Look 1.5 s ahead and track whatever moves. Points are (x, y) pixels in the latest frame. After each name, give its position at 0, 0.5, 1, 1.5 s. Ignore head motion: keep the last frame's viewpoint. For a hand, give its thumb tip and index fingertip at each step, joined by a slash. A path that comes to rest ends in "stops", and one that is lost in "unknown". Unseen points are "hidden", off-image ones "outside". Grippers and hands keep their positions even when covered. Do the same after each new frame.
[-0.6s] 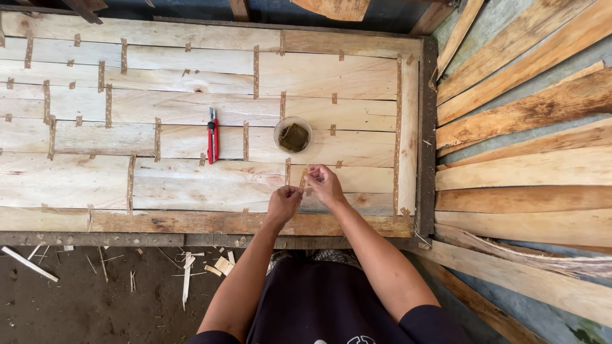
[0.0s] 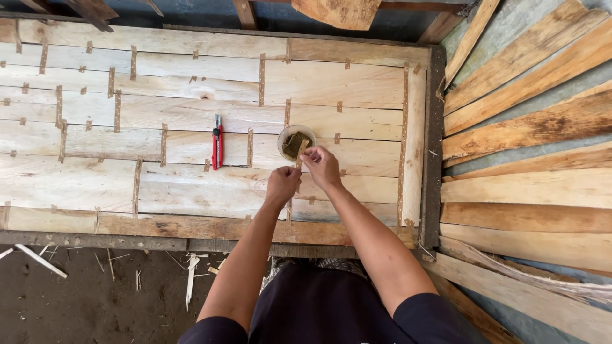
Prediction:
strip of brown gummed tape: (300, 156) (298, 141) (297, 146) (314, 169)
left hand: (300, 168)/(299, 179) (301, 150)/(294, 161) (296, 155)/(293, 165) (311, 183)/(310, 190)
right hand: (301, 157)/(306, 155) (293, 147)/(320, 137) (294, 145)/(316, 137) (321, 136)/(326, 141)

